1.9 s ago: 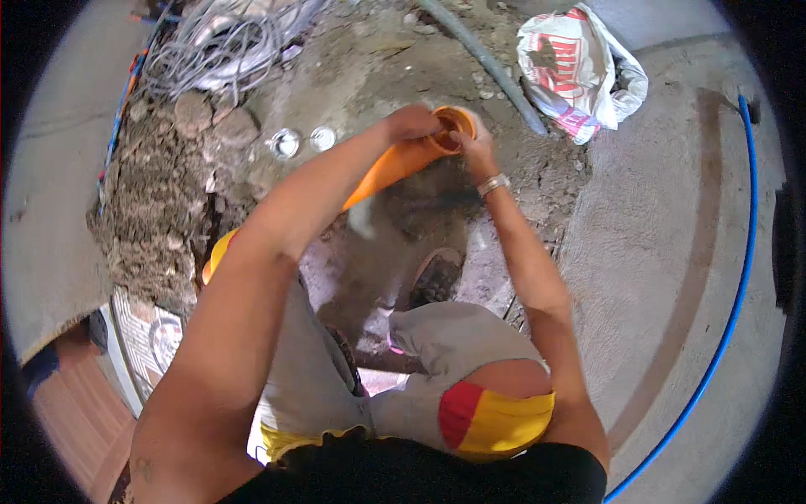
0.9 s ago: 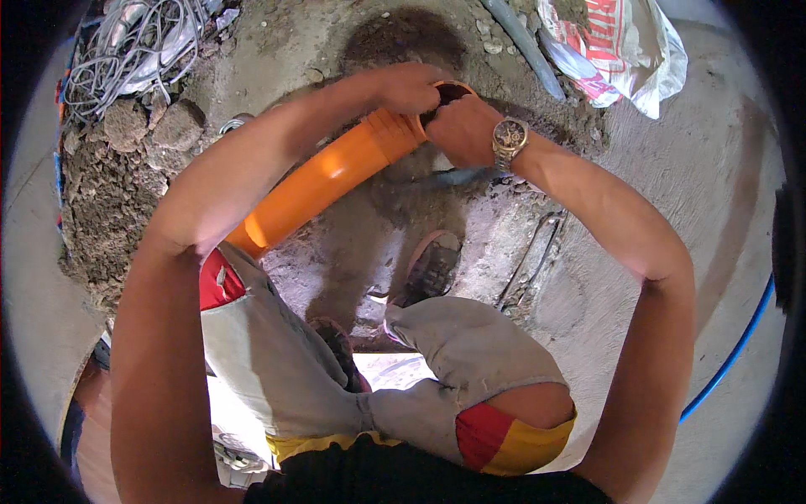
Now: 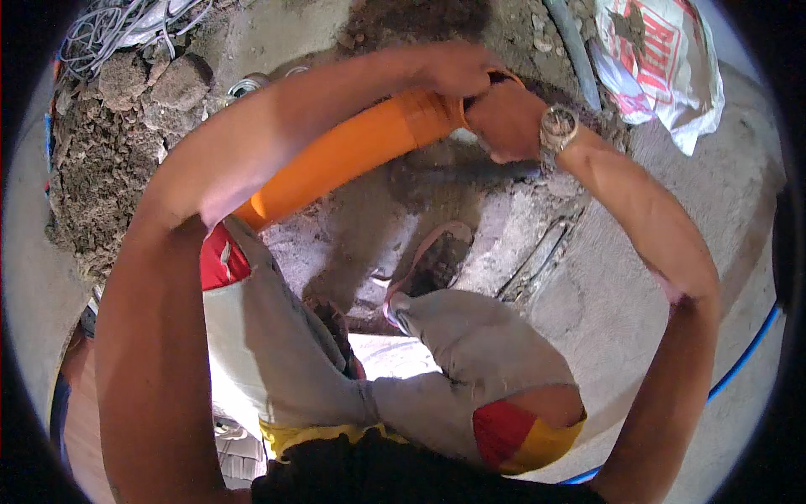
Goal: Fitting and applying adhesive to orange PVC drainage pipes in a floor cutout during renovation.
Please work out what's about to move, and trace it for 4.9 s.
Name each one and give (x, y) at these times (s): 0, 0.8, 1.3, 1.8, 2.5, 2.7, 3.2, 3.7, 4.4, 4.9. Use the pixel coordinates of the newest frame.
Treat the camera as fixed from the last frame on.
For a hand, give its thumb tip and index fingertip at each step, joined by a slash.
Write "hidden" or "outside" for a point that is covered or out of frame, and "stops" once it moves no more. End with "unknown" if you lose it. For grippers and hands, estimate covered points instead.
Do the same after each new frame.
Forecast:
orange PVC pipe with elbows at both ends: (321, 168) (340, 159) (343, 153) (349, 155) (295, 181) (313, 163) (289, 178) (321, 128) (318, 138) (299, 185)
left hand: (477, 86)/(502, 83) (322, 195)/(315, 141) (327, 197)/(312, 140) (330, 199)/(320, 140) (376, 204)/(362, 149) (190, 260)/(158, 232) (217, 259)/(199, 243) (208, 222)/(200, 199) (227, 227)/(213, 198) (234, 251)/(205, 204)
right hand: (497, 140)/(493, 132) (471, 135)/(475, 134) (540, 136)/(537, 124) (546, 144)/(546, 125) (465, 110)/(503, 50) (463, 110)/(487, 41) (471, 117)/(484, 43) (529, 110)/(529, 65) (596, 98)/(583, 95) (502, 110)/(506, 88)

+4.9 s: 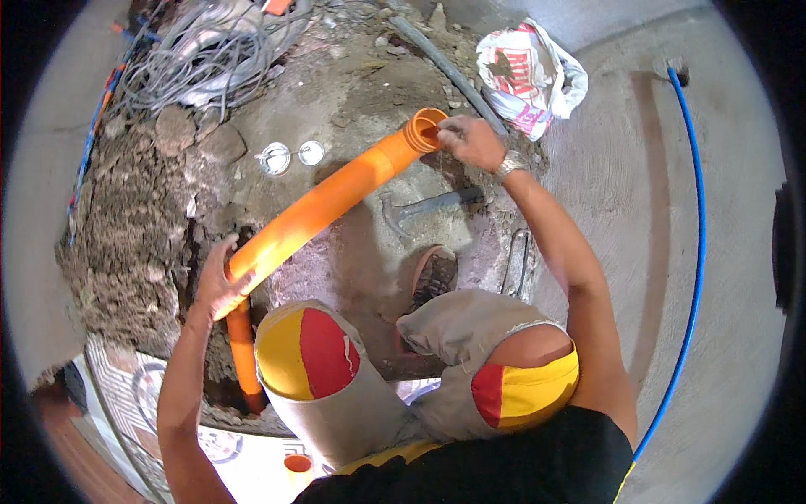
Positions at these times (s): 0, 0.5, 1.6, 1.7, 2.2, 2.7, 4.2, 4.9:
orange PVC pipe with elbows at both ends: (321, 205) (327, 216) (330, 231) (333, 226) (353, 224) (373, 227) (312, 207) (303, 203)
left hand: (256, 281)/(232, 238) (251, 300)/(239, 255) (245, 297)/(239, 278) (226, 268)/(228, 255) (433, 137)/(420, 140) (429, 134)/(427, 134) (185, 213)/(184, 193) (237, 302)/(216, 273)
right hand: (444, 133)/(443, 125) (443, 156)/(443, 152) (440, 168)/(441, 158) (444, 170)/(442, 161) (457, 169)/(455, 163) (458, 162)/(458, 157) (477, 111)/(471, 100) (441, 124)/(413, 101)

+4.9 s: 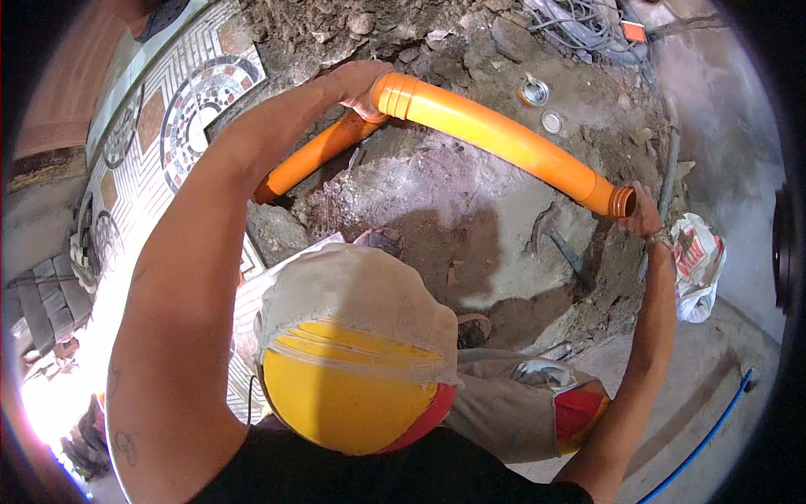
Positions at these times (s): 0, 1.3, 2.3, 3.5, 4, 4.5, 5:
left hand: (379, 118)/(393, 84) (393, 124)/(406, 106) (351, 108)/(351, 64) (362, 112)/(374, 74) (365, 111)/(379, 71) stops
right hand: (622, 220)/(628, 185) (682, 200)/(670, 199) (610, 202)/(634, 160) (615, 240)/(628, 205) (623, 216)/(635, 180) (621, 221)/(634, 185) (616, 241)/(629, 208)

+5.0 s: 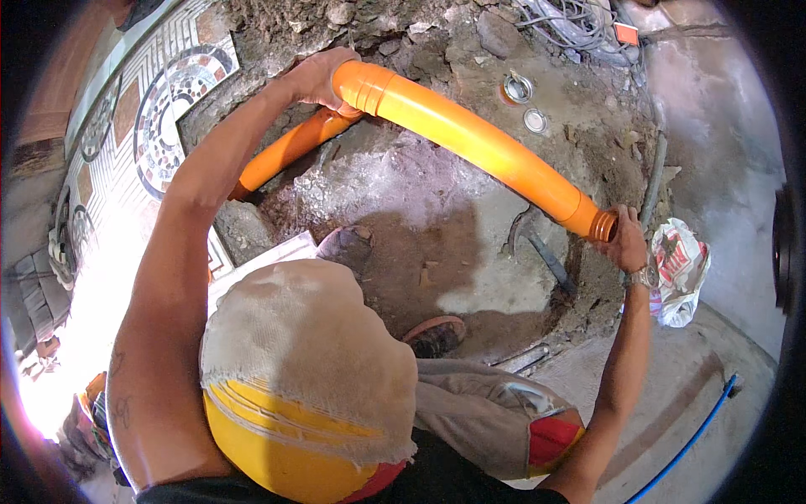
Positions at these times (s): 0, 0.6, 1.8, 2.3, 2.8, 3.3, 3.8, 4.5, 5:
orange PVC pipe with elbows at both ends: (485, 145) (450, 129) (400, 210) (264, 222) (281, 301) (250, 314) (242, 325) (257, 318) (264, 308)
left hand: (340, 103)/(360, 59) (327, 139)/(322, 120) (250, 238)/(242, 182) (172, 293)/(146, 252) (178, 355)/(171, 344) (166, 342)/(174, 341) (168, 352)/(173, 349) (171, 355)/(178, 352) (171, 341)/(178, 340)
right hand: (598, 243)/(613, 211) (384, 117)/(395, 66) (429, 135)/(438, 128) (492, 129)/(511, 134) (294, 247)/(314, 239) (311, 220)/(332, 218) (303, 239)/(318, 234) (318, 234)/(342, 231) (326, 232)/(344, 226)

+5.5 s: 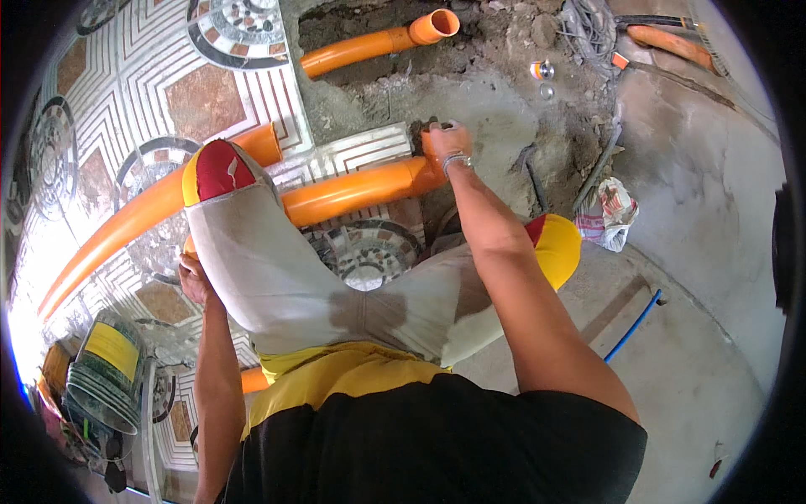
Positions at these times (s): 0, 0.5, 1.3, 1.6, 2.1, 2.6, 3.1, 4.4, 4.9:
orange PVC pipe with elbows at both ends: (315, 203) (314, 211) (327, 172) (383, 62) outside outside (486, 33) (482, 17) (485, 21)
small adhesive applicator stick: hidden hidden hidden hidden hidden (540, 62) (540, 62) (558, 79) (550, 64)
left hand: (183, 253)/(189, 256) (186, 275)/(193, 277) (154, 264)/(161, 252) (46, 178)/(58, 146) outside outside (487, 27)/(467, 43) (473, 37)/(473, 4) (478, 40)/(475, 5)
right hand: (431, 125)/(440, 126) (439, 132)/(449, 134) (411, 97)/(429, 96) (517, 53)/(513, 61) (515, 64)/(483, 70) (568, 108)/(565, 111) (583, 135)/(586, 137) (559, 86)/(556, 82) (552, 77)/(550, 77)

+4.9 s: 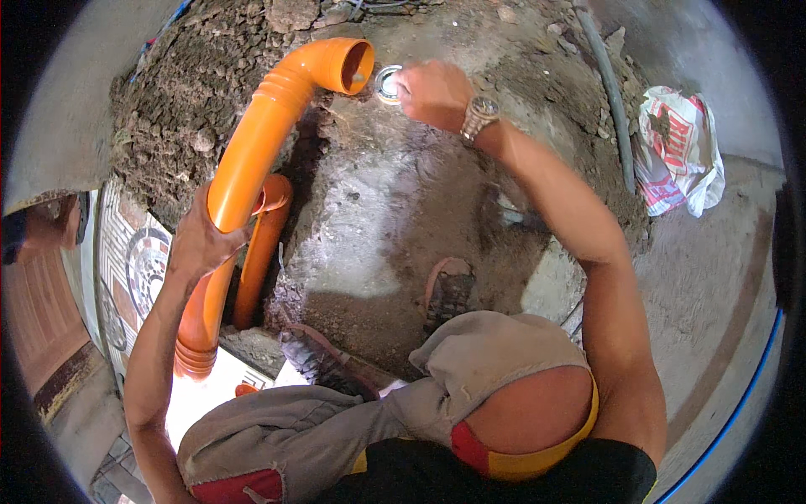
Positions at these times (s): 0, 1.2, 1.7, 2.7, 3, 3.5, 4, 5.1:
orange PVC pipe with elbows at both ends: (237, 186) (236, 196) (232, 194) (229, 200) (233, 196) (241, 184) (240, 183) (188, 239)
small adhesive applicator stick: (375, 79) (412, 82) (372, 49) (406, 87) (404, 83) (375, 91) (373, 61) (411, 81)
left hand: (245, 228)/(217, 186) (240, 239)/(214, 195) (241, 235)/(219, 193) (235, 240)/(211, 200) (235, 240)/(209, 195) (248, 230)/(221, 187) (242, 233)/(218, 188) (201, 275)/(173, 236)
right hand: (403, 87)/(407, 84) (426, 87)/(424, 83) (397, 58)/(399, 58) (428, 92)/(430, 93) (424, 92)/(428, 90) (391, 95)/(386, 100) (405, 64)/(400, 67) (429, 84)/(431, 79)

